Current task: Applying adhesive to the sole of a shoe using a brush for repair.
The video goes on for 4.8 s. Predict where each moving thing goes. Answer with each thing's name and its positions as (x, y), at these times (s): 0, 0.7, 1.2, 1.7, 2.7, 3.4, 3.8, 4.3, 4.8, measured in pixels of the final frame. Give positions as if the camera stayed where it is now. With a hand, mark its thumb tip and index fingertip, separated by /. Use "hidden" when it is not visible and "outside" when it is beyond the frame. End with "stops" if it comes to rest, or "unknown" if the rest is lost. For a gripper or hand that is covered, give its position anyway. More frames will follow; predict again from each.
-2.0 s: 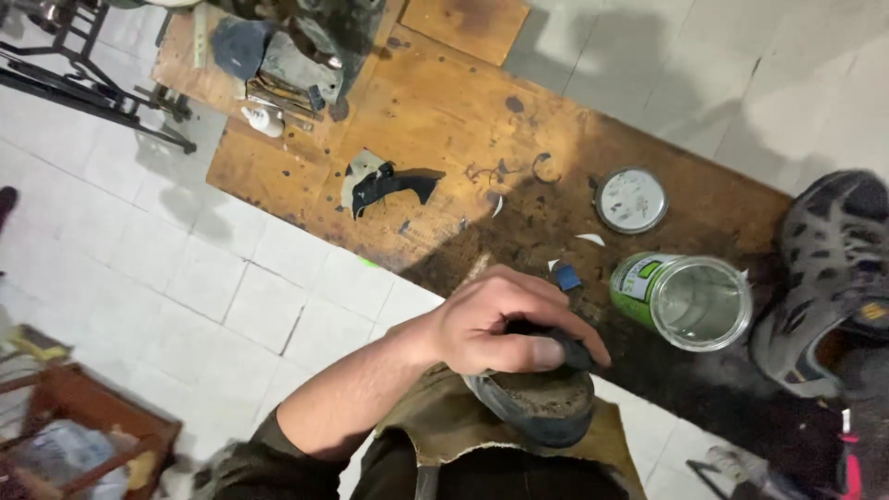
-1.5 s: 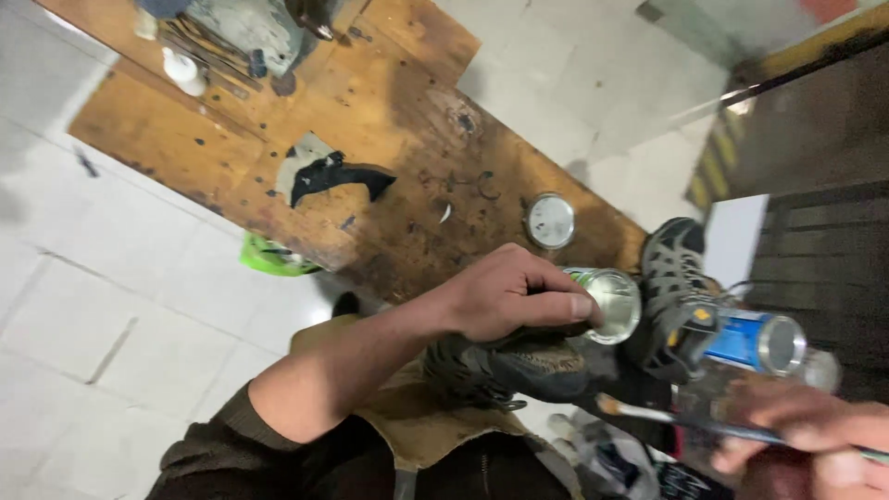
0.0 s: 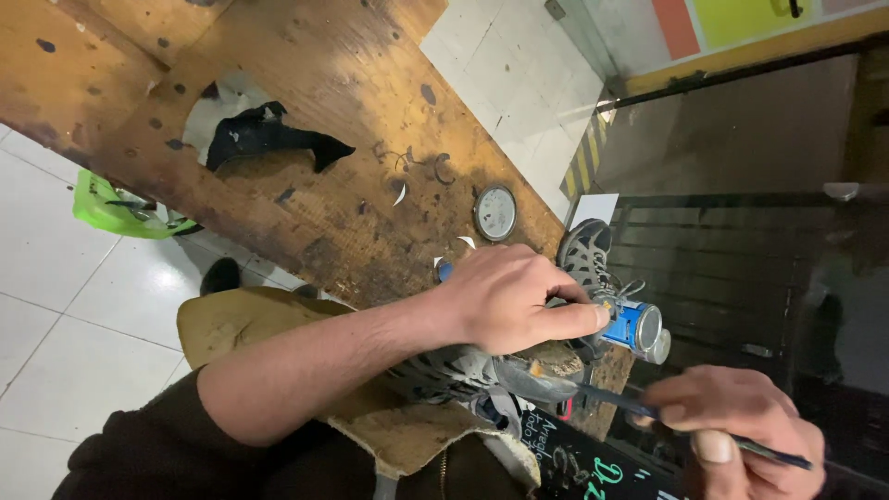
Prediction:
gray hiking shoe with loose sole: (486, 375) (491, 374) (498, 372) stops
thin black-handled brush: (667, 415) (663, 407) (670, 411) (642, 399) (652, 410) (646, 399) (710, 414) (700, 399) (681, 378)
right hand: (692, 430)/(680, 420) (700, 412)/(686, 409) (691, 416)/(678, 411) (658, 407)/(645, 406) (658, 414)/(645, 415) (660, 404)/(647, 403) (730, 425)/(710, 419) (722, 401)/(707, 401) (706, 378)/(684, 374)

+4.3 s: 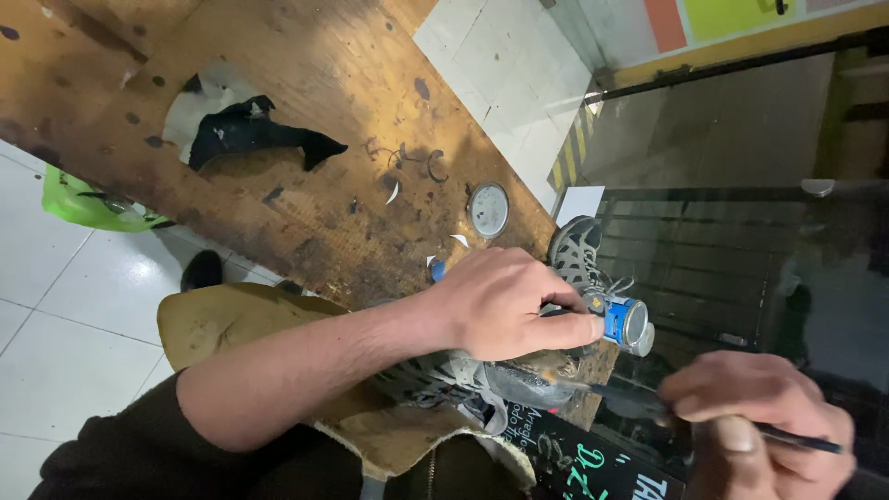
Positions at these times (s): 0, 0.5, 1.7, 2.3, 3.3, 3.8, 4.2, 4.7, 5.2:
gray hiking shoe with loose sole: (489, 378) (491, 378) (485, 376) (488, 373) (555, 356) (557, 362) (519, 379) (496, 375) (502, 379)
thin black-handled brush: (692, 411) (672, 389) (653, 404) (693, 419) (559, 295) (562, 300) (547, 318) (647, 359) (627, 352)
left hand: (590, 327)/(570, 327) (592, 331)/(566, 338) (586, 332)/(569, 325) (582, 324)/(567, 328) (567, 322)/(550, 328) (571, 326)/(564, 326) (559, 319)/(561, 324) (549, 302)/(542, 308) (556, 302)/(543, 309)
right hand: (714, 415)/(698, 413) (698, 391)/(676, 385) (683, 419)/(667, 412) (725, 428)/(710, 431) (564, 298)/(564, 293) (588, 302)/(582, 306) (563, 333)/(571, 331) (667, 358)/(648, 353) (643, 349)/(622, 347)

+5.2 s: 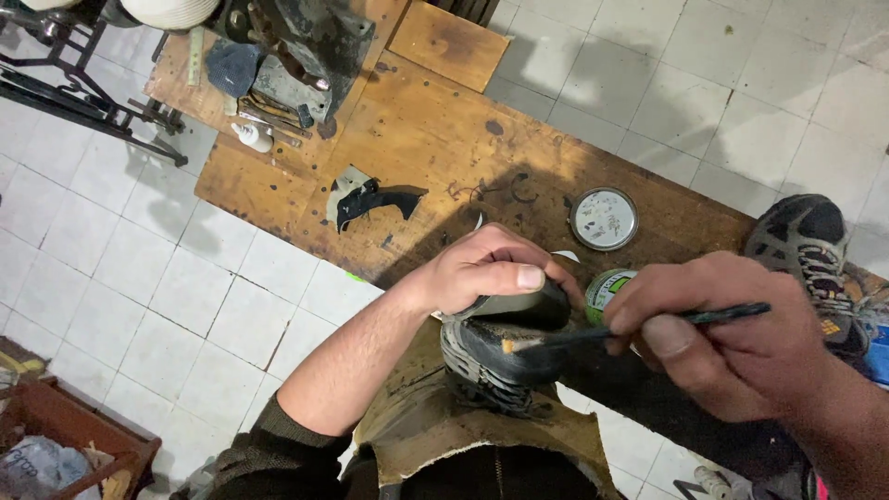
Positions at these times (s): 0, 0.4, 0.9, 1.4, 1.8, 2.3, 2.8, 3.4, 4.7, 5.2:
thin black-handled brush: (636, 328) (635, 350) (654, 372) (604, 410) (581, 410) (602, 421) (623, 410) (680, 419) (653, 377) (658, 387)
left hand: (533, 280)/(568, 296) (533, 280)/(568, 294) (537, 282)/(570, 297) (534, 281)/(567, 299) (534, 278)/(566, 293) (530, 280)/(566, 291) (525, 278)/(558, 286) (523, 283)/(559, 291) (517, 288)/(551, 298) (514, 288)/(550, 296)
right hand: (661, 325)/(627, 322) (647, 352)/(626, 351) (652, 378)/(634, 370) (607, 420)/(585, 401) (581, 452)/(569, 412) (603, 434)/(585, 413) (631, 423)/(610, 402) (676, 420)/(664, 414) (659, 378)/(640, 377) (666, 377)/(646, 386)

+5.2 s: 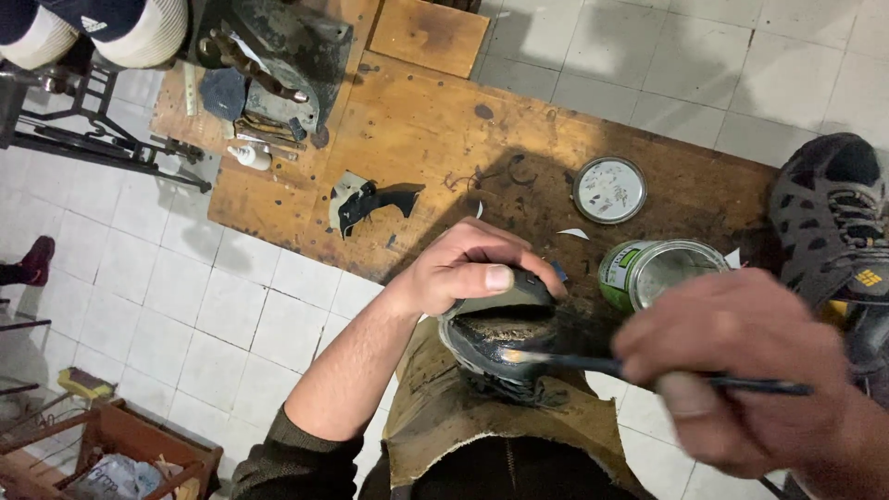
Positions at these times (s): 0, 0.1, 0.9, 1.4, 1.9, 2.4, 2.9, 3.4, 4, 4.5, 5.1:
gray hiking shoe with loose sole: (500, 339) (501, 340) (503, 338) (496, 339) (494, 341) (498, 337) (508, 340) (538, 330) (531, 327) (494, 330) (490, 335)
thin black-handled brush: (656, 372) (702, 369) (694, 369) (696, 347) (662, 392) (690, 409) (730, 368) (764, 307) (708, 282) (684, 310) (640, 362)
left hand: (502, 281)/(547, 285) (504, 284)/(549, 287) (504, 286)/(549, 289) (506, 290)/(551, 295) (511, 286)/(552, 293) (510, 284)/(555, 287) (502, 286)/(548, 297) (509, 291)/(549, 304) (494, 288)/(536, 280) (478, 292)/(536, 297) (473, 288)/(524, 297)
right hand: (663, 361)/(642, 372) (698, 397)/(678, 373) (707, 374)/(682, 373) (737, 351)/(704, 337) (664, 390)/(642, 389) (691, 402)/(675, 400) (765, 414)/(759, 360) (767, 312)/(773, 303) (723, 278)/(722, 281) unknown

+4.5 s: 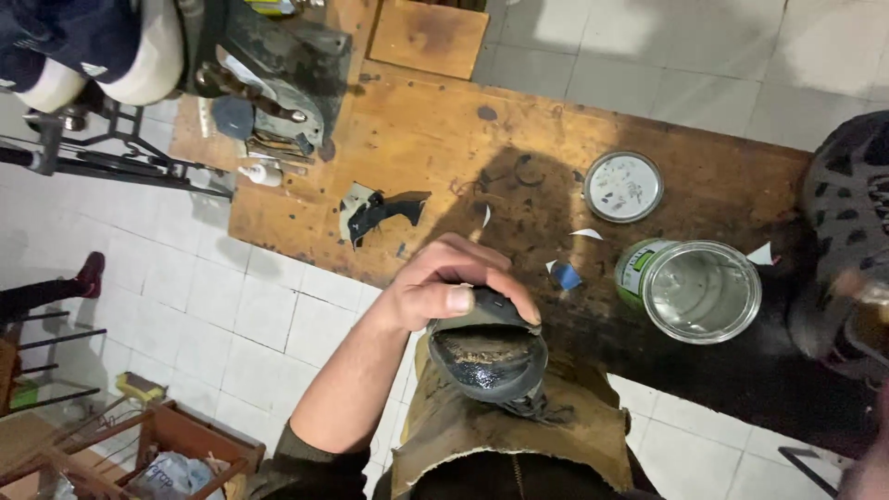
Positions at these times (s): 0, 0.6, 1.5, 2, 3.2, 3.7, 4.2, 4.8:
thin black-handled brush: (708, 317) (646, 380) (636, 400) (655, 395) (612, 360) (639, 369) (619, 373) (651, 383)
left hand: (466, 313)/(532, 313) (464, 308)/(523, 312) (463, 309)/(522, 316) (460, 309)/(520, 316) (463, 318)/(521, 324) stops

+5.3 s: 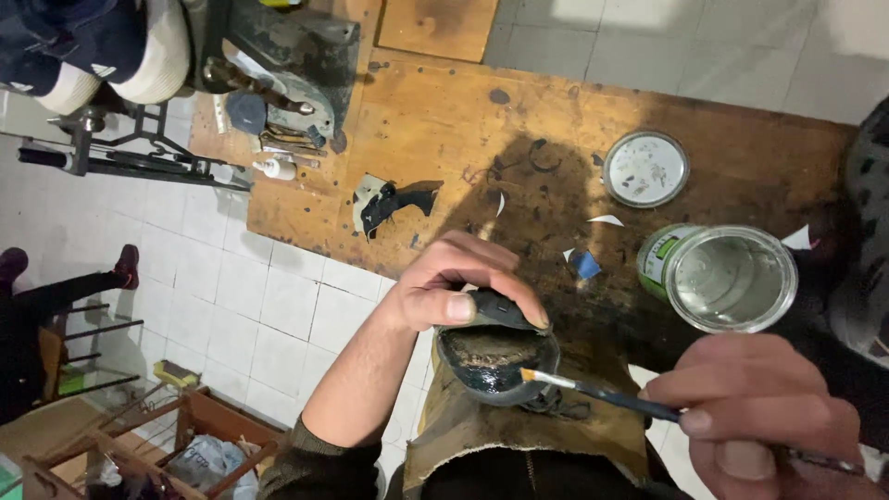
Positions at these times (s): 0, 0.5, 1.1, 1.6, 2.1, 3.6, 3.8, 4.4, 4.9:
gray hiking shoe with loose sole: (496, 351) (493, 351) (487, 354) (488, 355) (484, 358) (519, 334) (525, 318) (583, 317) (560, 310)
thin black-handled brush: (686, 418) (675, 444) (629, 458) (605, 469) (628, 458) (710, 389) (740, 423) (785, 299) (782, 321)
left hand: (467, 308)/(530, 310) (475, 311)/(537, 308) (479, 308)/(538, 307) (484, 308)/(542, 304) (477, 308)/(536, 306) (454, 300)/(509, 324) (464, 281)/(511, 316) (516, 289)/(540, 336) (504, 276)/(538, 322)
right hand: (706, 420)/(701, 417) (688, 444)/(710, 449) (639, 460)/(659, 470) (613, 496)/(622, 490) (643, 474)/(666, 477) (773, 394)/(756, 382) (780, 445)/(770, 456) (799, 308)/(795, 295) (780, 336)/(778, 340)

